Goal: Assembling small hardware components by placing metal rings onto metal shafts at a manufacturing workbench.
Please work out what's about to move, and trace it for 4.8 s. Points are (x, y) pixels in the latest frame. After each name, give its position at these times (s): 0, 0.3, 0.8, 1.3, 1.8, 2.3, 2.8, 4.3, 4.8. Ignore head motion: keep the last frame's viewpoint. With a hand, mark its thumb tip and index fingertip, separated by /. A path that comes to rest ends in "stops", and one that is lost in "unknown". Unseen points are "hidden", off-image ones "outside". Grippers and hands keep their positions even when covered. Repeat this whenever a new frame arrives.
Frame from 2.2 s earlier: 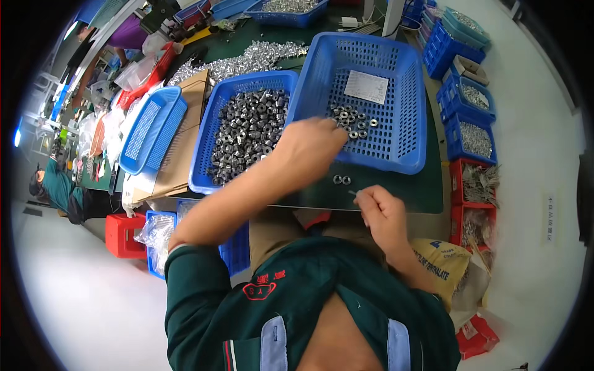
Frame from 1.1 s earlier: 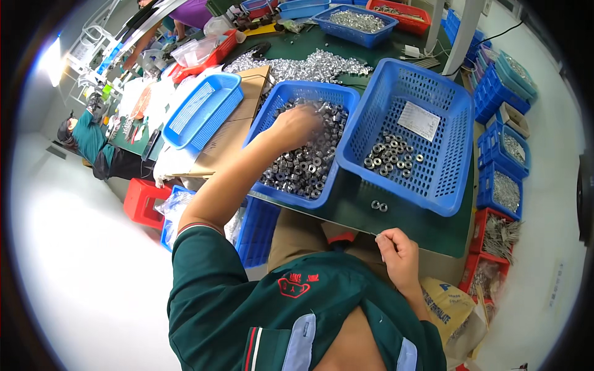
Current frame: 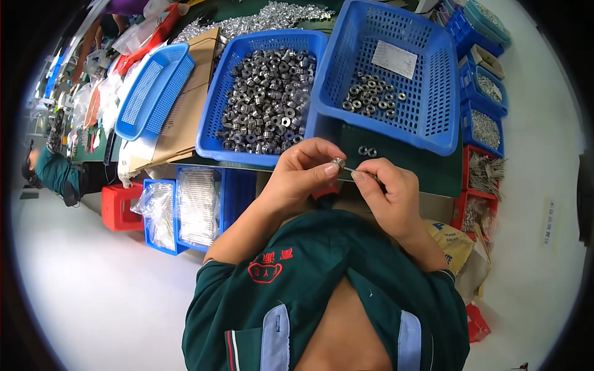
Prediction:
thin metal rod tool: (353, 171) (350, 176) (353, 181) (361, 180) (373, 170) (383, 179) (379, 185) (365, 176) (360, 183)
small steel ring nut: (338, 163) (338, 170) (343, 178) (351, 180) hidden hidden hidden hidden hidden
small steel ring nut: hidden hidden hidden hidden hidden hidden hidden (347, 169) (351, 180)
left hand: (335, 167)/(339, 153) (337, 173)/(338, 162) (340, 182)/(342, 169) (345, 183)/(353, 170) (356, 181)/(367, 168) (373, 109)/(374, 106) (332, 54)/(335, 50) (338, 170)/(346, 156) (352, 188)/(348, 173)
right hand: (359, 174)/(361, 173) (356, 179)/(361, 182) (359, 181)/(356, 195) (370, 184)/(375, 182) (377, 171)/(379, 177) (387, 182)/(384, 191) (384, 186)/(382, 194) (370, 180)/(373, 176) (368, 189)/(372, 187)

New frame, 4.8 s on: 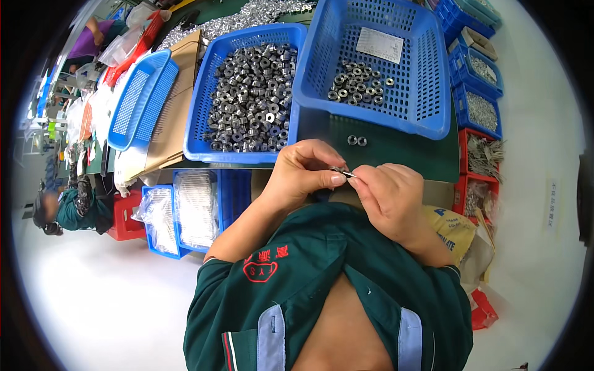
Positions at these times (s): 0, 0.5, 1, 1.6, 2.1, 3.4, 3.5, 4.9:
thin metal rod tool: (348, 173) (354, 162) (352, 167) (355, 165) (359, 160) (401, 137) (399, 137) (357, 173)
small steel ring nut: (339, 171) (341, 163) (340, 167) (345, 153) (344, 149) hidden hidden hidden
left hand: (340, 179)/(335, 164) (337, 164)/(340, 151) (334, 165)/(341, 157) (335, 151)/(341, 143) (340, 151)/(342, 142) (380, 79)/(379, 76) (375, 79)/(375, 76) (273, 89)/(271, 78)
right hand: (357, 178)/(361, 177) (363, 160)/(364, 165) (359, 167)/(362, 162) (356, 169)/(364, 167) (358, 163)/(366, 164) (405, 139)/(398, 142) (403, 140)/(396, 144) (360, 177)/(359, 179)

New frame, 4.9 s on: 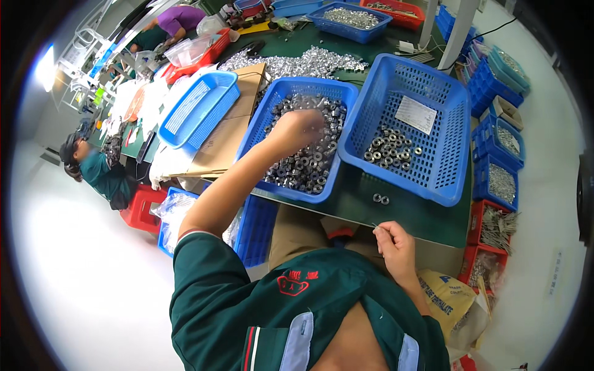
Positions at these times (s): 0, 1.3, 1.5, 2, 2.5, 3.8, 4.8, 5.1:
thin metal rod tool: (376, 225) (360, 215) (360, 216) (361, 219) (360, 227) (387, 225) (367, 228) (364, 224)
small steel ring nut: hidden (353, 211) (353, 212) (351, 213) (353, 223) hidden hidden hidden
left hand: (320, 138)/(321, 127) (350, 215)/(353, 205) (350, 216)/(354, 206) (350, 221)/(350, 205) (348, 227)/(354, 212) (396, 147)/(401, 147) (311, 156)/(311, 146) (321, 166)/(323, 149)
right hand: (377, 229)/(376, 231) (367, 219)/(366, 227) (369, 217)/(366, 234) (367, 225)/(372, 222) (366, 231)/(372, 230) (389, 230)/(390, 230) (372, 232)/(372, 231) (368, 229)/(368, 227)

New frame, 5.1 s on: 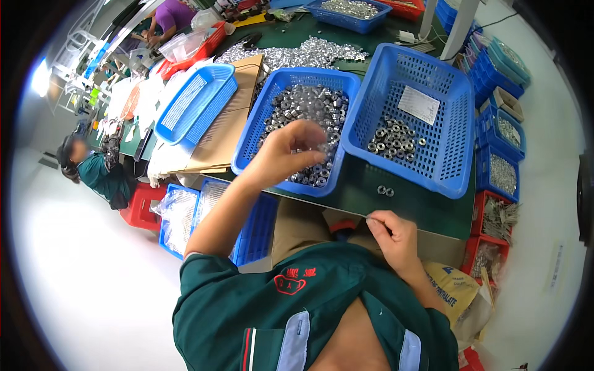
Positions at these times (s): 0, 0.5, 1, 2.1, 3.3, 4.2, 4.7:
thin metal rod tool: (368, 217) (363, 206) (356, 208) (358, 205) (360, 214) (380, 213) (392, 216)
small steel ring nut: hidden (347, 199) (345, 206) (350, 201) (353, 213) (373, 212) hidden
left hand: (322, 159)/(323, 141) (346, 213)/(349, 193) (347, 215)/(348, 196) (343, 203)/(345, 187) (345, 212)/(358, 189) (365, 213)/(388, 188) (387, 136)/(393, 135)
right hand: (372, 222)/(373, 219) (364, 212)/(367, 207) (362, 212)/(362, 218) (368, 205)/(364, 222) (368, 215)/(374, 211) (385, 219)/(392, 215) (398, 218)/(402, 217)

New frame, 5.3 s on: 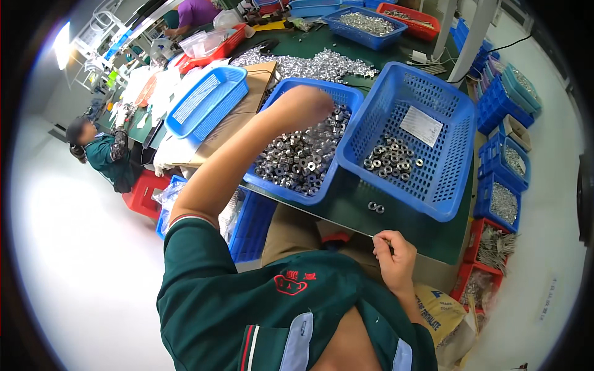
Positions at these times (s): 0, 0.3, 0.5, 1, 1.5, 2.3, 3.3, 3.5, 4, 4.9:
thin metal rod tool: (373, 237) (364, 238) (365, 239) (363, 237) (359, 223) (348, 219) (351, 218) (358, 218) (352, 218) (390, 216)
small steel ring nut: hidden hidden hidden hidden (340, 203) (340, 213) (339, 211) (329, 194) (344, 215) hidden
left hand: (327, 115)/(330, 112) (308, 133)/(313, 126) (312, 133)/(314, 126) (317, 129)/(322, 122) (333, 210)/(338, 195) (336, 218)/(342, 202) (333, 213)/(333, 188) (329, 205)/(324, 178) (335, 217)/(345, 198) (377, 174)/(390, 172)
right hand: (379, 238)/(379, 238) (369, 239)/(371, 238) (370, 240)/(371, 240) (367, 239)/(369, 239) (362, 225)/(365, 222) (351, 222)/(355, 223) (349, 222)/(355, 217) (358, 223)/(363, 221) (355, 223)/(362, 222) (392, 216)/(385, 229)

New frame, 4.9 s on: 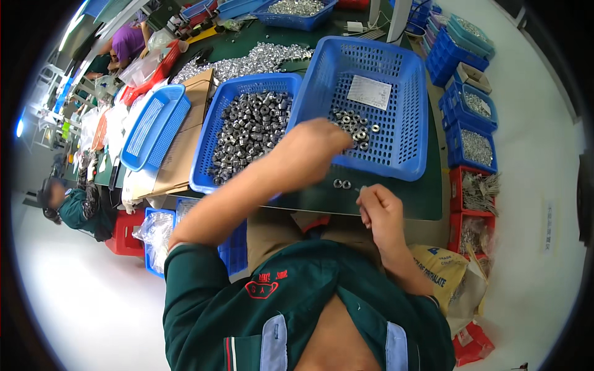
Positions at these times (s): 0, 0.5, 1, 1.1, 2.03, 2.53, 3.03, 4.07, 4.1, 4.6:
thin metal rod tool: (358, 190) (355, 209) (340, 212) (340, 214) (324, 213) (310, 196) (310, 199) (317, 196) stops
small steel ring nut: hidden hidden hidden hidden (271, 153) (293, 189) (302, 196) (300, 188) (301, 189) (307, 189)
left hand: (333, 151)/(346, 146) (342, 133)/(350, 130) (265, 114)/(270, 108) (263, 115)/(270, 107) (267, 157)/(283, 144) (285, 190)/(298, 178) (298, 203)/(300, 193) (292, 190)/(299, 183) (292, 191)/(300, 183) (303, 195)/(308, 186)
right hand: (361, 190)/(357, 205) (360, 210)/(358, 220) (344, 212)/(344, 221) (345, 212)/(344, 222) (328, 213)/(329, 221) (313, 199)/(318, 200) (314, 202)/(320, 202) (324, 199)/(324, 198) (323, 200)/(324, 198) (320, 198)/(327, 202)

